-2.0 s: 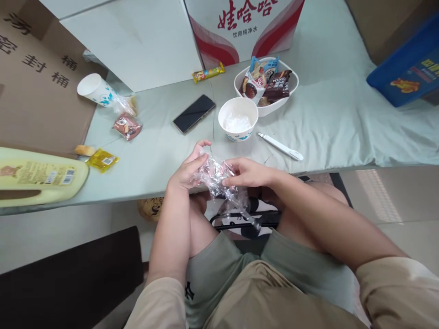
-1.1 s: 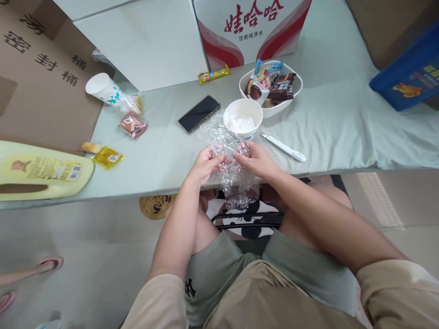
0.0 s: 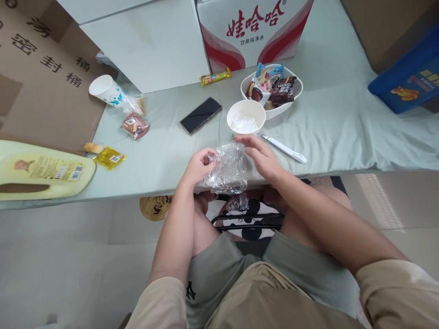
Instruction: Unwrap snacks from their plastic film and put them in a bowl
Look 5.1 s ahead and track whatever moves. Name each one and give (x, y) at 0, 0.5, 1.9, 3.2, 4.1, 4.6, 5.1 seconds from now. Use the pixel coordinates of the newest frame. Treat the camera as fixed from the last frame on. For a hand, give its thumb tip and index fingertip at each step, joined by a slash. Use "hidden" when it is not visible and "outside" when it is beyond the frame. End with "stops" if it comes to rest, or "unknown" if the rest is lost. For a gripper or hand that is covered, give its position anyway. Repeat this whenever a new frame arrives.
clear plastic film: (227, 169) (220, 160) (225, 155) (226, 164) (227, 147) (193, 145) (248, 117)
left hand: (221, 163)/(216, 158) (216, 158)/(201, 139) (225, 156)/(219, 153) (206, 153)/(208, 160) (223, 141)/(222, 143) (198, 138)/(184, 140) (239, 124)/(243, 114)
right hand: (243, 150)/(234, 146) (241, 153)/(239, 146) (233, 152)/(239, 151) (243, 148)/(240, 162) (242, 154)/(235, 154) (240, 157)/(236, 164) (238, 154)/(234, 160)

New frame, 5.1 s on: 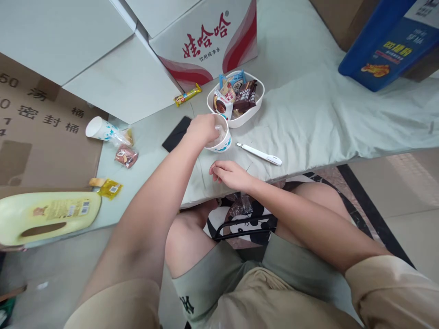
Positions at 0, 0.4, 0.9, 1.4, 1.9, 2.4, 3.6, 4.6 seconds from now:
clear plastic film: (218, 131) (215, 143) (212, 140) stops
brown snack packet: (126, 156) (126, 156) (126, 156) (126, 156) (127, 158) (126, 168) (197, 170) (206, 178)
clear plastic film: (126, 154) (126, 154) (126, 154) (126, 154) (127, 156) (134, 165) (201, 168) (196, 176)
white utility knife: (261, 154) (261, 154) (261, 154) (261, 154) (261, 154) (261, 154) (199, 178) (217, 168)
left hand: (214, 138)/(213, 129) (220, 146)/(221, 139) (145, 135)/(140, 141) (129, 186)/(124, 179) (139, 171)/(131, 158) (139, 172)/(123, 167) (204, 179)/(192, 160) (175, 162)/(180, 166)
right hand: (213, 170)/(210, 177) (212, 168)/(209, 175) (212, 170)/(211, 177) (211, 174)/(212, 180) (212, 175)/(212, 181) (213, 177)/(211, 183) (212, 178)/(213, 178) (217, 185)/(211, 165)

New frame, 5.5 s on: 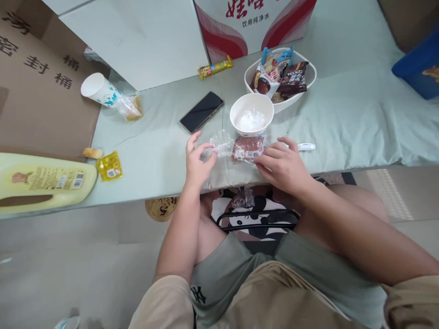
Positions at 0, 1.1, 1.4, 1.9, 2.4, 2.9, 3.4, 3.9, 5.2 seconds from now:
brown snack packet: (248, 149) (253, 158) (295, 126) (288, 82) (280, 88) stops
clear plastic film: (235, 148) (233, 165) (238, 164) (241, 166) (239, 168) (221, 167) (231, 166) (222, 173) (233, 168)
left hand: (217, 152)/(212, 148) (210, 142)/(206, 152) (207, 142)/(206, 150) (208, 141)/(209, 150) (217, 144)/(215, 151) (188, 149)/(185, 147) (215, 182)/(216, 167) (185, 157)/(184, 155) (186, 130)/(208, 130)
right hand: (259, 162)/(255, 164) (253, 166)/(242, 150) (312, 112)/(295, 107) (288, 59)/(303, 68) (258, 151)/(253, 153) (249, 175)/(241, 156) (255, 166)/(258, 169) (257, 172)/(260, 160) (242, 167)/(247, 166)

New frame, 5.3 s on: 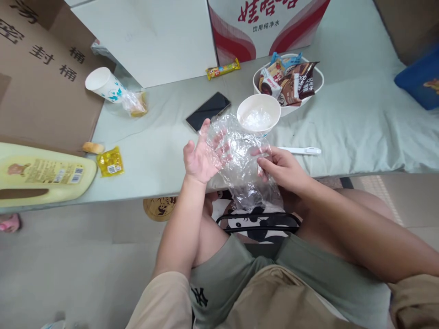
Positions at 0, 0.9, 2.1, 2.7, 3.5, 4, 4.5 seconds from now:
clear plastic film: (243, 163) (247, 174) (253, 162) (256, 142) (254, 157) (255, 122) (259, 125)
left hand: (190, 128)/(214, 124) (226, 140)/(230, 157) (223, 150)/(224, 155) (231, 146)/(218, 136) (250, 149)/(248, 150) (242, 134)/(240, 144) (240, 132)/(239, 144)
right hand: (252, 161)/(251, 158) (275, 144)/(270, 159) (285, 141)/(272, 148) (277, 145)/(284, 146) (259, 158)/(265, 152) (249, 117)/(254, 115) (247, 129)/(253, 126)

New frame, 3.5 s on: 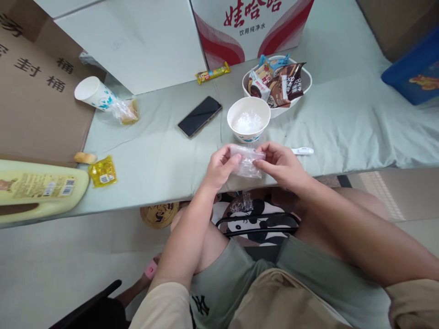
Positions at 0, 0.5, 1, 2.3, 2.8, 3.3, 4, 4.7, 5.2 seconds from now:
clear plastic film: (246, 161) (246, 125) (251, 128) (241, 117) stops
yellow cake packet: (128, 112) (128, 112) (128, 112) (128, 112) (128, 112) (130, 106) (178, 144) (215, 147) (210, 152)
clear plastic film: (124, 111) (124, 111) (124, 111) (124, 111) (124, 111) (126, 104) (176, 140) (199, 147) (203, 152)
left hand: (241, 153)/(240, 155) (232, 139)/(232, 148) (230, 137)/(231, 149) (180, 138)/(182, 146) (157, 127)/(157, 128) (149, 124)/(139, 114) (175, 151)/(169, 143) (171, 150)/(171, 133) (212, 152)/(194, 138)
right hand: (251, 162)/(256, 156) (240, 121)/(245, 119) (240, 132)/(245, 129) (214, 166)/(224, 173) (208, 164)/(217, 172) (208, 170)/(216, 177) (218, 155)/(211, 144) (223, 154)/(222, 142) (223, 170)/(215, 150)

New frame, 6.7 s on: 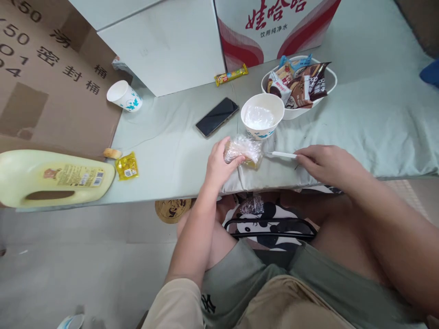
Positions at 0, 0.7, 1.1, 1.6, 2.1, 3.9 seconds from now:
white utility knife: (292, 156) (303, 147) stops
yellow cake packet: (244, 153) (257, 157) (265, 155) (265, 154) (268, 158) (388, 35)
clear plastic film: (244, 149) (254, 153) (260, 156) (259, 161) (264, 168) (264, 169)
left hand: (243, 156)/(231, 137) (219, 148)/(216, 147) (233, 155)/(231, 152) (235, 159)/(235, 158) (239, 156)/(237, 165) (234, 149)/(236, 150)
right hand: (297, 156)/(292, 162) (295, 150)/(295, 142) (292, 159)/(292, 160) (281, 167)/(287, 177) (292, 157)/(284, 150) (368, 61)/(369, 41)

